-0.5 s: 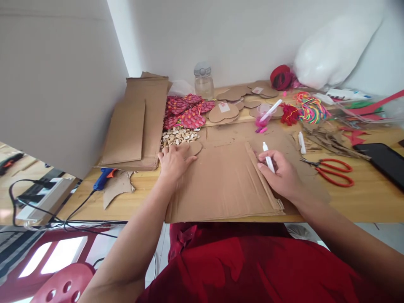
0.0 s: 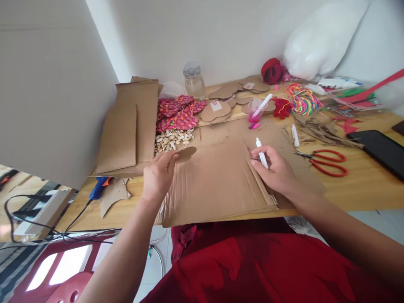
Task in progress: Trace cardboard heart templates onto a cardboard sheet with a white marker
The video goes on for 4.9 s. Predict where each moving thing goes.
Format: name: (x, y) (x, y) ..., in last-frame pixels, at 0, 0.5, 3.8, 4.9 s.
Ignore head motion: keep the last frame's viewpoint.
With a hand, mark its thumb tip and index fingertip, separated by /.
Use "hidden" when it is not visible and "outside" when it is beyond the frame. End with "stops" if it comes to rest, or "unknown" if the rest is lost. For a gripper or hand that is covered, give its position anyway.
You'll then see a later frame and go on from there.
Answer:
cardboard heart template: (183, 154) (239, 196) (239, 196) (239, 193)
left hand: (176, 156)/(177, 152) (229, 174)/(235, 172) unknown
right hand: (253, 161)/(253, 156) (255, 162)/(255, 156) (252, 168)/(252, 166) (250, 168)/(250, 166)

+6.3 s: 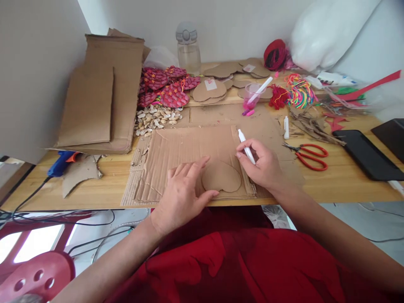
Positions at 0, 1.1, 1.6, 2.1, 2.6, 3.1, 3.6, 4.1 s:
cardboard heart template: (221, 176) (163, 165) (213, 178) (221, 179) stops
left hand: (213, 189)/(210, 159) (164, 173)/(143, 134) (206, 188)/(208, 147) (217, 191)/(218, 153) (219, 183)/(223, 169) (224, 189)/(226, 174) (205, 170)/(205, 174) (219, 185)/(222, 171)

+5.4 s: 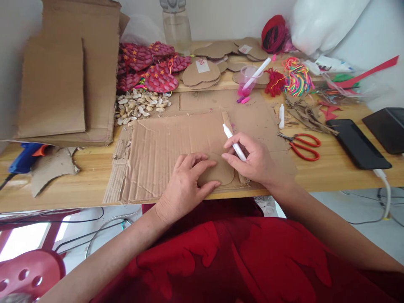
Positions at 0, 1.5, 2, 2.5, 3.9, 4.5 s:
white marker: (234, 143) (227, 151) (227, 151) (227, 151) (226, 150) (245, 137)
left hand: (217, 181)/(216, 163) (203, 184)/(203, 165) (200, 182)/(202, 164) (166, 154)/(173, 154) (211, 177)/(220, 173) (210, 180)/(218, 175)
right hand: (224, 157)/(227, 150) (219, 167)/(220, 157) (219, 166)/(220, 156) (218, 166)/(220, 156) (218, 165)/(219, 156) (242, 134)/(231, 136)

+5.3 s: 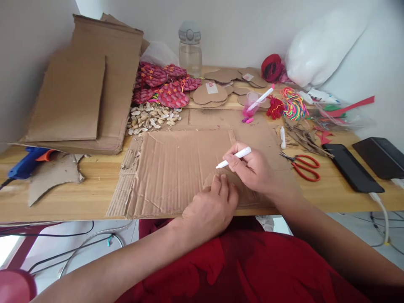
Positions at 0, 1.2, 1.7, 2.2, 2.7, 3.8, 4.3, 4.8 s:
white marker: (234, 158) (203, 175) (200, 184) (204, 177) (207, 174) (210, 170) (209, 173) (209, 175)
left hand: (228, 199)/(231, 184) (249, 216)/(235, 193) (246, 213)/(237, 196) (243, 210)/(232, 193) (242, 210)/(232, 192) (240, 205)/(230, 190) (237, 205)/(229, 197) (237, 205)/(229, 200)
right hand: (228, 155)/(230, 163) (196, 185)/(204, 187) (194, 191)/(204, 192) (196, 187)/(205, 189) (199, 185)/(207, 188) (201, 177)/(208, 181) stops

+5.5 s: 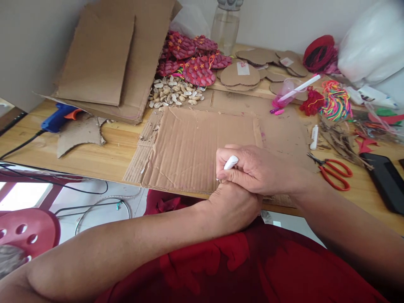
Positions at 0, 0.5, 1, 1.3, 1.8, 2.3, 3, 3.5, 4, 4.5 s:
white marker: (229, 165) (234, 151) (242, 147) (241, 149) (248, 147) (248, 149) (255, 146) (244, 150) (251, 146) (258, 147)
left hand: (252, 197)/(246, 188) (255, 195)/(249, 175) (252, 196)/(249, 174) (251, 196)/(248, 175) (252, 196)/(249, 174) (253, 199)/(250, 173) (244, 185)/(246, 172) (244, 183)/(250, 170) stops
right hand: (218, 174)/(226, 176) (224, 155)/(229, 160) (232, 150)/(236, 154) (232, 153)/(236, 157) (237, 151)/(241, 156) (238, 151)/(243, 155) (245, 147)/(249, 152) (235, 151)/(239, 157) (243, 148)/(247, 152) (249, 149)/(254, 154)

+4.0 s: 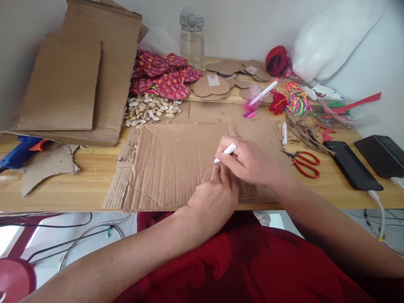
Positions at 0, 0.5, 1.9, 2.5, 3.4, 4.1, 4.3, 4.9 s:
white marker: (226, 152) (233, 153) (246, 160) (230, 149) (237, 152) (231, 151) (240, 155) (259, 168)
right hand: (219, 155)/(223, 159) (225, 156)/(230, 159) (237, 161)/(244, 166) (220, 151)/(228, 156) (230, 151)/(236, 157) (224, 151)/(230, 156) (232, 155)/(238, 161) (248, 167)/(254, 174)

